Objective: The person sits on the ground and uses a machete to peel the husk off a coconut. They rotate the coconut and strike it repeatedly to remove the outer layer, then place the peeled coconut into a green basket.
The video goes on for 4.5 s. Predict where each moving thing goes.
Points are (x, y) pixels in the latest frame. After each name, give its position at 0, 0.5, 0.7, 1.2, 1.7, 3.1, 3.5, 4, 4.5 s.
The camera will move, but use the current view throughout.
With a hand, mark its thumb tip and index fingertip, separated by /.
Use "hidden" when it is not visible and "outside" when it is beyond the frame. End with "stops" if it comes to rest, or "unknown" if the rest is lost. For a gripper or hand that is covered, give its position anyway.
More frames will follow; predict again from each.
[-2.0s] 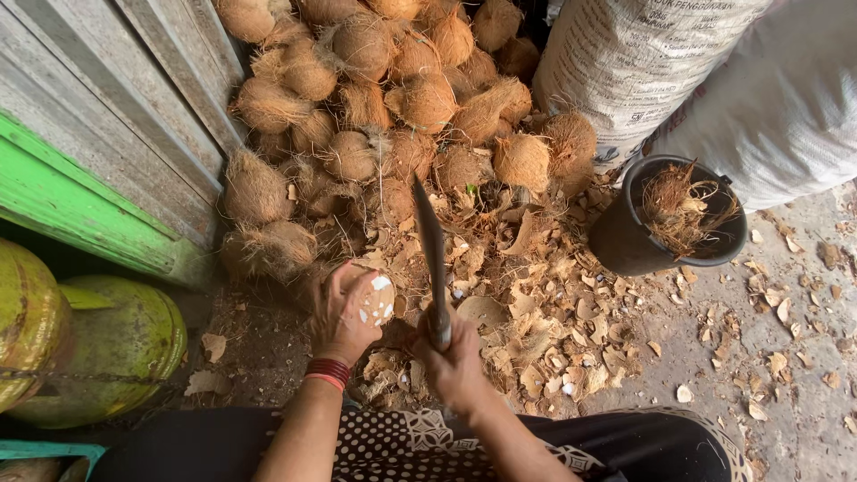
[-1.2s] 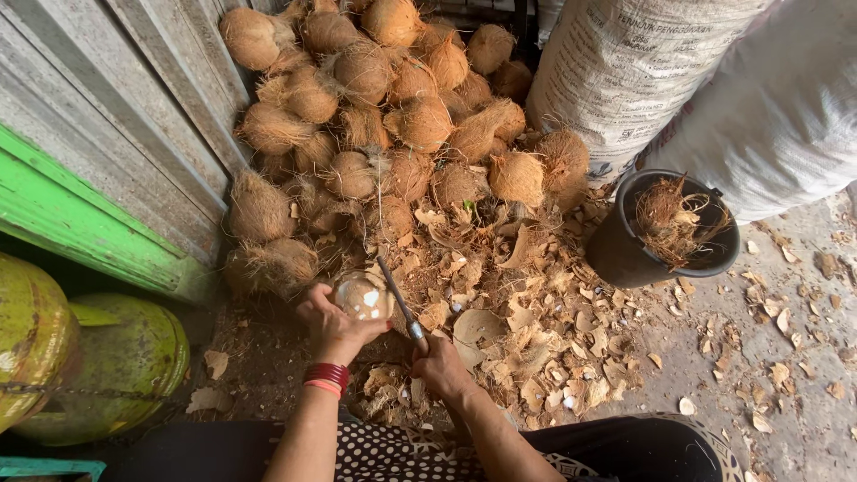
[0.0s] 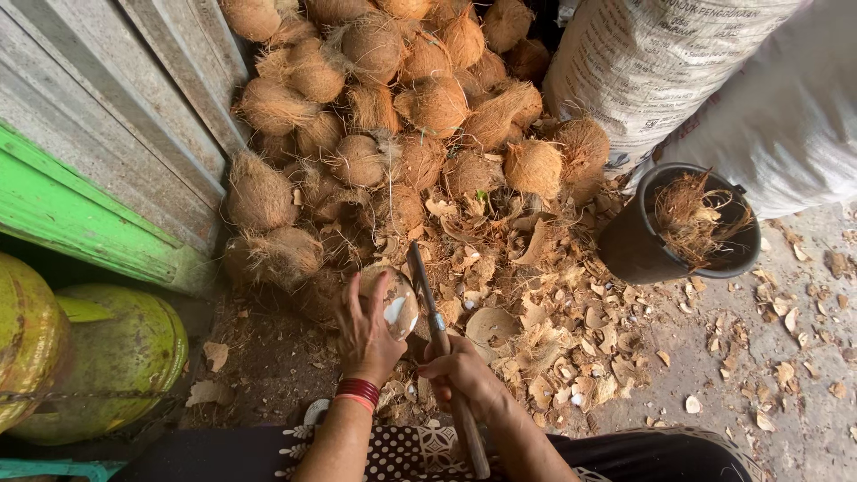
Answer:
partly peeled coconut: (384, 300) (379, 299) (369, 300) (384, 297) (381, 296) (378, 296) (374, 298) (365, 292) (375, 291)
machete: (434, 319) (432, 320) (436, 327) (429, 316) (421, 303) (407, 306) (426, 315) (420, 317) (372, 292)
left hand: (388, 335)/(383, 273) (395, 334)/(368, 270) (397, 332)/(349, 271) (400, 330)/(381, 268) (402, 329)/(370, 266) (402, 321)/(372, 256) (395, 327)/(361, 260) (387, 314)/(351, 264) (395, 321)/(357, 269)
right hand: (426, 369)/(432, 357) (433, 369)/(433, 364) (429, 370)/(429, 367) (428, 361)/(425, 360) (428, 360)/(425, 342) (421, 364)/(418, 353) (432, 347)/(426, 348) (430, 358)/(426, 361) (421, 356)/(414, 357)

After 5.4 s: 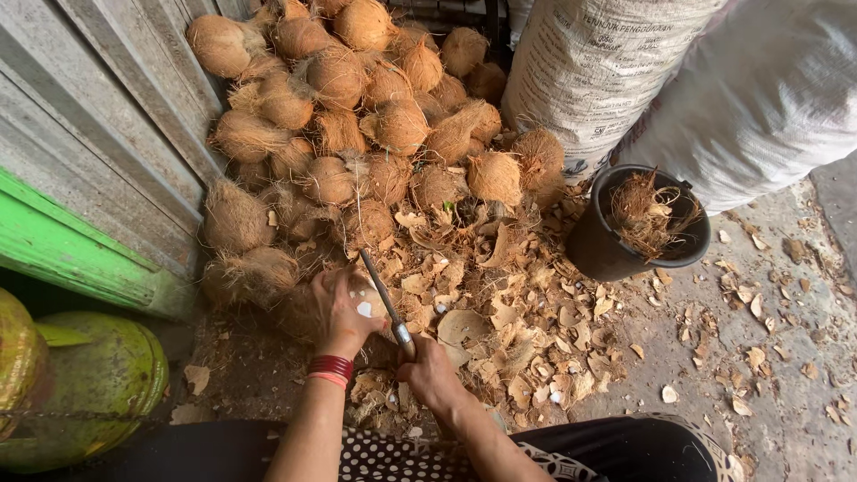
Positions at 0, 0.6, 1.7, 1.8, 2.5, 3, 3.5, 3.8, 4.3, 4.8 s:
partly peeled coconut: (359, 300) (368, 296) (334, 298) (337, 301) (348, 307) (344, 288) (345, 305) stops
machete: (391, 311) (420, 314) (407, 307) (389, 315) (403, 315) (390, 300) (395, 315) (385, 311) (422, 278) (395, 314)
left hand: (383, 324)/(354, 268) (377, 333)/(376, 272) (343, 307)/(301, 280) (354, 314)/(309, 281) (371, 322)/(342, 276) (371, 319)/(344, 270) (372, 333)/(342, 283) (371, 324)/(349, 275) (369, 324)/(347, 276) (361, 321)/(324, 276)
right hand: (405, 366)/(403, 367) (421, 366)/(425, 358) (402, 361)/(405, 355) (396, 369)/(397, 363) (403, 361)/(400, 361) (391, 356)/(390, 356) (391, 362)/(388, 364) (395, 360)/(387, 352) (393, 348)/(398, 344) (392, 369)/(394, 364)

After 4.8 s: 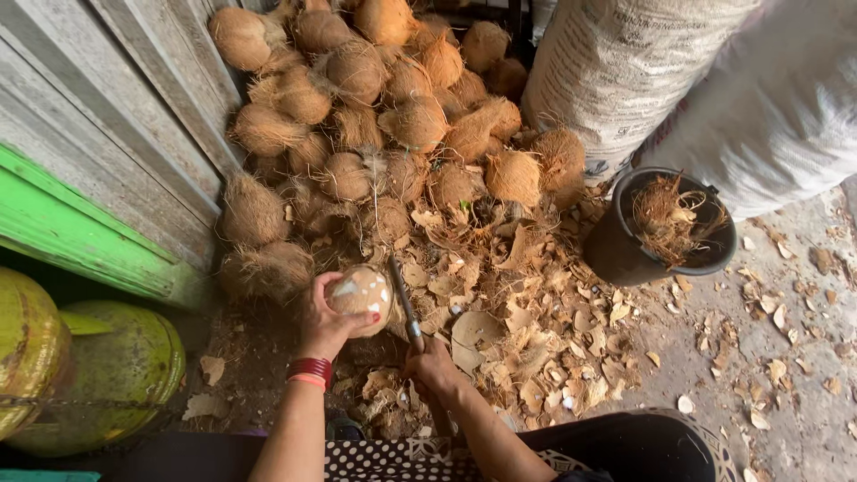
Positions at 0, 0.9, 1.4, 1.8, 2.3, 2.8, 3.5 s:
machete: (410, 316) (402, 279) (417, 314) (426, 319) (374, 293) (395, 294) (400, 303)
left hand: (376, 322)/(341, 276) (375, 331)/(352, 279) (375, 328)/(342, 281) (388, 329)/(360, 272) stops
right hand: (405, 371)/(407, 366) (406, 357)/(408, 353) (411, 356)/(411, 354) (419, 359)/(417, 351) (417, 366)/(412, 350) (412, 367)/(412, 361) (410, 358)/(413, 354)

